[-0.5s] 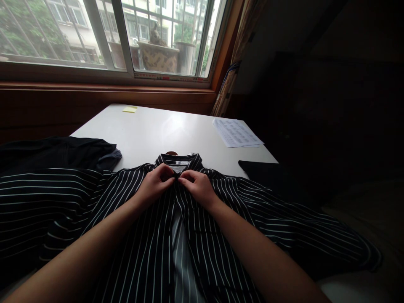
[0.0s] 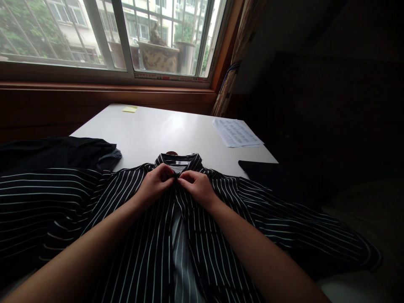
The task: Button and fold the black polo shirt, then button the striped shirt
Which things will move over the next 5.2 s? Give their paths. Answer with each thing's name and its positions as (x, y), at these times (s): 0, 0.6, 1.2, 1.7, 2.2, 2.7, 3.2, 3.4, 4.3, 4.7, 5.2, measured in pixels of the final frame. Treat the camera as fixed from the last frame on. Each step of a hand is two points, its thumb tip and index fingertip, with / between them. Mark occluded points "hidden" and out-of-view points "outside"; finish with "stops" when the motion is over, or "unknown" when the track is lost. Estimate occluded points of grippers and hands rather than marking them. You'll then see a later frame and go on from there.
right hand: (180, 180)/(179, 180) (180, 180)/(179, 179) (182, 178)/(180, 177) (185, 179)/(180, 176) (185, 179)/(185, 172) (186, 178)/(186, 172) stops

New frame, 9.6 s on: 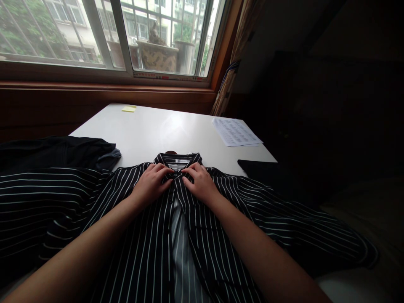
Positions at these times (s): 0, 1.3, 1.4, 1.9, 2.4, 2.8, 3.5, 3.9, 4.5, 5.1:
right hand: (184, 178)/(182, 171) (180, 182)/(178, 173) (180, 183)/(177, 174) (180, 183)/(174, 178) (179, 183)/(174, 178) (180, 184)/(172, 176) (179, 184)/(173, 176) (179, 183)/(176, 176) (179, 189)/(176, 175) (185, 204)/(183, 190)

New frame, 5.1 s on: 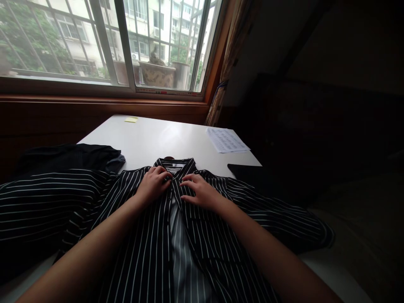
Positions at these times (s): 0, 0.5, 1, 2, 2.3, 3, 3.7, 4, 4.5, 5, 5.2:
left hand: (170, 181)/(172, 177) (171, 178)/(173, 176) (169, 182)/(175, 179) (171, 200)/(171, 199) (171, 197)/(171, 198) (178, 197)/(175, 199) (177, 198)/(173, 198) (177, 198)/(171, 198) stops
right hand: (182, 199)/(180, 188) (178, 200)/(181, 200) (179, 199)/(182, 200) (175, 207)/(181, 203) (179, 204)/(182, 205) (185, 197)/(185, 197) (183, 195)/(183, 197) (182, 196)/(183, 198) (182, 195)/(183, 197) (181, 193)/(177, 194) (178, 197)/(177, 192)

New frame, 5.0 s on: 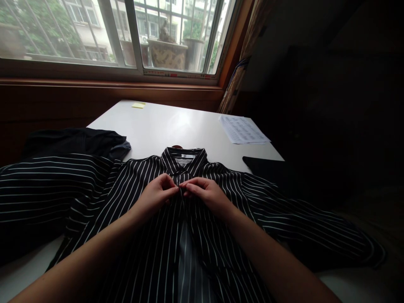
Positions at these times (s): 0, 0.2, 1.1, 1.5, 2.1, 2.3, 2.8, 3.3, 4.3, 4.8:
left hand: (183, 188)/(175, 189) (183, 188)/(175, 189) (182, 190)/(176, 190) (181, 193)/(177, 194) (181, 193)/(184, 193) (181, 192)/(181, 191) stops
right hand: (188, 187)/(183, 187) (185, 191)/(183, 185) (190, 194)/(184, 190) (191, 193)/(188, 194) (188, 192)/(185, 191) (187, 193)/(183, 192) (186, 192)/(183, 191) (187, 191)/(183, 192) (182, 194)/(182, 192) (182, 195)/(181, 192)

